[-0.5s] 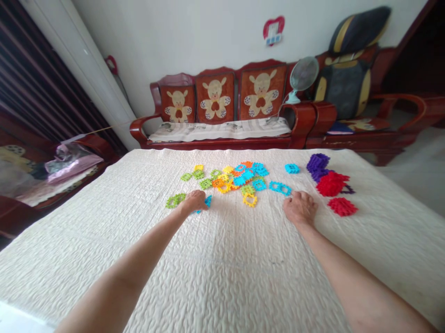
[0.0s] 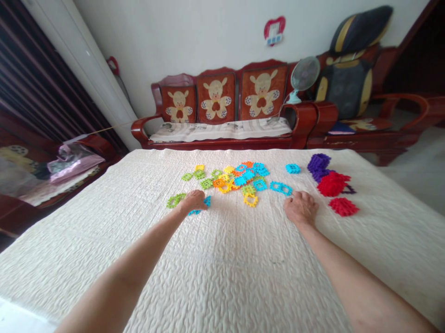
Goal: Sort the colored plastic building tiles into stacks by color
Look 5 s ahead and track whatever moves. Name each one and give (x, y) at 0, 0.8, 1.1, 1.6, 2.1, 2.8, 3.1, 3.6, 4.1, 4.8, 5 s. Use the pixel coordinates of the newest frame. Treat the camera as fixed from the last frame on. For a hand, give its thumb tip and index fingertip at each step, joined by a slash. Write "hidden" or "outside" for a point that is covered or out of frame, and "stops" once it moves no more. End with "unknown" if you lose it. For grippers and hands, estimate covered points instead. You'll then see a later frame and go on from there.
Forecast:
blue lattice tile: (207, 202) (262, 184) stops
blue cutout tile: (194, 212) (194, 212) (194, 210) (258, 188) stops
left hand: (204, 208)/(202, 204) (210, 196)/(210, 190) (192, 216)/(194, 206) (234, 184)/(233, 172) (232, 188)/(235, 188) (245, 178)/(245, 179) stops
right hand: (292, 198)/(294, 195) (292, 198)/(294, 196) (292, 197)/(294, 196) (292, 198)/(293, 196) (294, 198)/(293, 196) (295, 200)/(294, 193) (291, 201)/(293, 189) (294, 190)/(290, 187) (301, 198)/(294, 182) (295, 199)/(290, 189) (297, 197)/(293, 189)

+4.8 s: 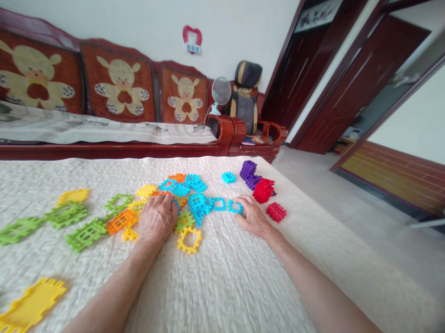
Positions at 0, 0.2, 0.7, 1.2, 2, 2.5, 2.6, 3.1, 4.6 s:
blue square frame tile: (236, 206) (237, 206) (232, 173) (231, 175) (230, 176) hidden hidden hidden hidden
blue square frame tile: hidden hidden hidden hidden hidden (193, 179) (193, 179) (204, 179) (215, 184)
right hand: (239, 215)/(232, 203) (241, 213)/(235, 203) (231, 176)/(233, 170) (228, 178)/(231, 172) (228, 177)/(232, 171) (200, 186)/(193, 179) (200, 188)/(194, 180) (209, 179)/(202, 172) (221, 183)/(212, 181)

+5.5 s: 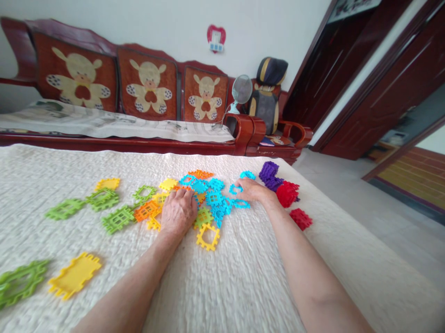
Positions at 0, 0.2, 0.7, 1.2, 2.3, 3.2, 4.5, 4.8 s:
blue square frame tile: (236, 189) (234, 183) (234, 187) (244, 167) hidden hidden hidden hidden
blue square frame tile: (216, 183) (216, 183) (216, 183) (216, 183) (216, 183) (225, 181) (244, 165) (249, 170)
right hand: (236, 195)/(237, 193) (236, 184)/(237, 189) (231, 194)/(237, 192) (244, 172)/(245, 167) (224, 181)/(222, 175) (230, 184)/(224, 180) (243, 171)/(245, 165) (250, 173)/(252, 169)

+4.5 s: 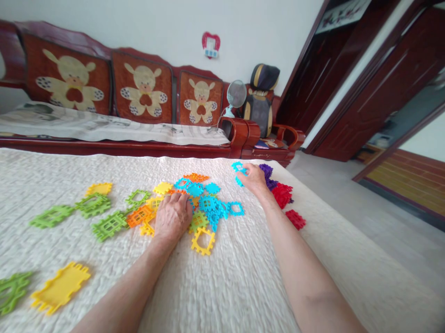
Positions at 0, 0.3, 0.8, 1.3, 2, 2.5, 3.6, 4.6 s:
blue square window tile: (207, 203) (207, 203) (207, 203) (207, 203) (207, 203) (207, 203) (215, 193) (218, 194)
right hand: (239, 174)/(241, 168) (245, 176)/(247, 172) (244, 176)/(245, 171) (213, 190)/(216, 183) (208, 191)/(213, 186) (215, 192)/(214, 181) (218, 188)/(220, 188) (218, 202)/(220, 192)

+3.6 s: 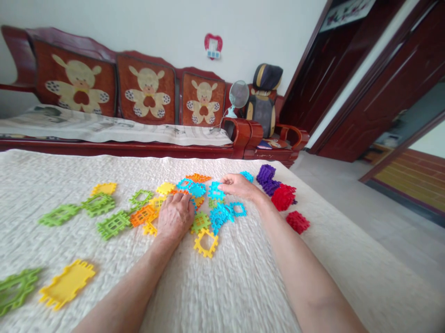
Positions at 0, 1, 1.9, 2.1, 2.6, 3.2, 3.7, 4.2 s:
blue square frame tile: (238, 210) (238, 210) (238, 210) (238, 210) (238, 210) (238, 210) (235, 208) (235, 199)
blue square window tile: (217, 193) (220, 195) (247, 176) stops
right hand: (220, 188)/(222, 189) (220, 203)/(222, 193) (247, 178)/(249, 172) (246, 178)/(249, 173) (243, 181)/(250, 172) (242, 180)/(250, 168) (244, 216)/(232, 201) (242, 199)/(236, 196)

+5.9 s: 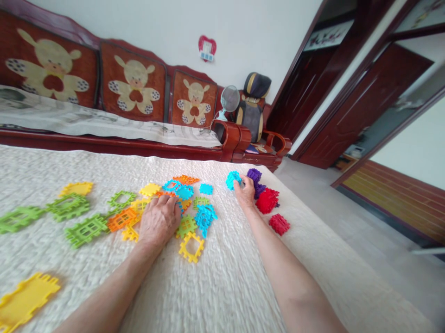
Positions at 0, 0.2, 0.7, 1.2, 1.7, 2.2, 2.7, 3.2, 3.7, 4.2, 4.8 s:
blue lattice tile: (205, 216) (205, 216) (205, 216) (205, 216) (204, 216) (204, 220) (208, 214) (199, 216) (198, 214) stops
blue cutout tile: (204, 228) (204, 228) (204, 228) (204, 228) (204, 228) (202, 230) (204, 220) (192, 224) (193, 219) (192, 220) (190, 220)
left hand: (176, 204)/(177, 204) (176, 204)/(177, 204) (176, 204)/(177, 204) (175, 204)/(177, 203) (175, 204)/(177, 203) (176, 204)/(177, 203) (176, 204)/(177, 203) (175, 203)/(178, 200) (163, 245)/(171, 240) (164, 261)/(171, 260) (161, 245)/(153, 225)
right hand: (236, 181)/(238, 176) (236, 181)/(239, 177) (221, 190)/(217, 184) (214, 208)/(208, 200) (211, 214)/(206, 206) (212, 226)/(198, 218) (210, 221)/(203, 210) (206, 212)/(202, 209) (204, 212)/(202, 208) (206, 211)/(204, 208) (206, 210)/(204, 209)

